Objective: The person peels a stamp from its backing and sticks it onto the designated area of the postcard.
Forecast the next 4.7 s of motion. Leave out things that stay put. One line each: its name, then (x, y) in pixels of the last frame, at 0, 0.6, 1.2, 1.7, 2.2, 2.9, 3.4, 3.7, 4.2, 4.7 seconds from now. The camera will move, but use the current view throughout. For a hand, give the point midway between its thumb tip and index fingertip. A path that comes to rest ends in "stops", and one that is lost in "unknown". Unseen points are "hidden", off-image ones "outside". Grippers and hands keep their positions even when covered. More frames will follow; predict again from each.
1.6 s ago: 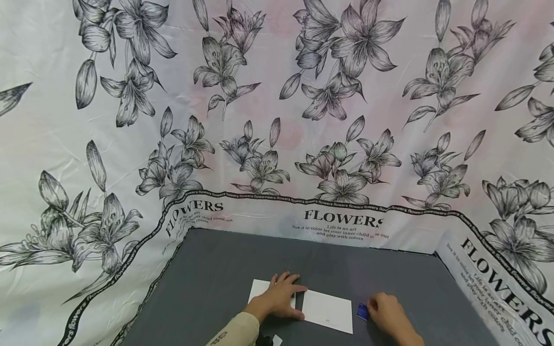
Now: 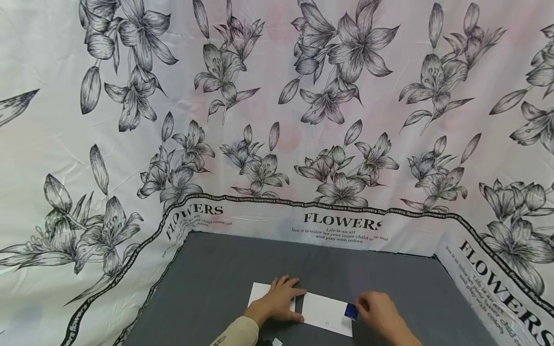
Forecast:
blue postage stamp: (351, 311) (345, 310) (341, 308) (337, 307) (332, 307) (328, 307) stops
left hand: (310, 304) (311, 301) (322, 297) (334, 301) (335, 302) (330, 300) (330, 300) (331, 300) (328, 296) (330, 302)
right hand: (359, 305) (353, 303) (350, 302) (345, 301) (339, 302) (336, 305) stops

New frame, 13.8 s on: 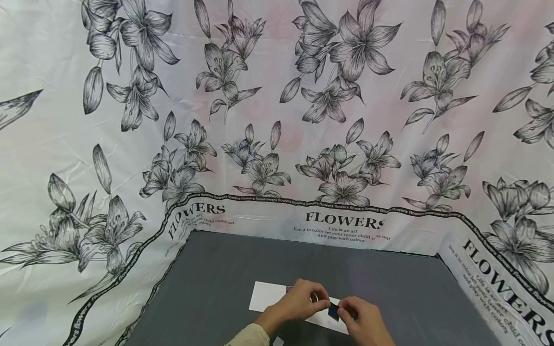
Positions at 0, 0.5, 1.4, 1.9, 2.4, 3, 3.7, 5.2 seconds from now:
blue postage stamp: (334, 311) (337, 311) (347, 298) (349, 299) (349, 302) (348, 306) stops
left hand: (333, 301) (337, 302) (348, 293) (350, 293) (349, 296) (347, 300) stops
right hand: (342, 308) (346, 306) (354, 297) (358, 298) (357, 302) (356, 306) stops

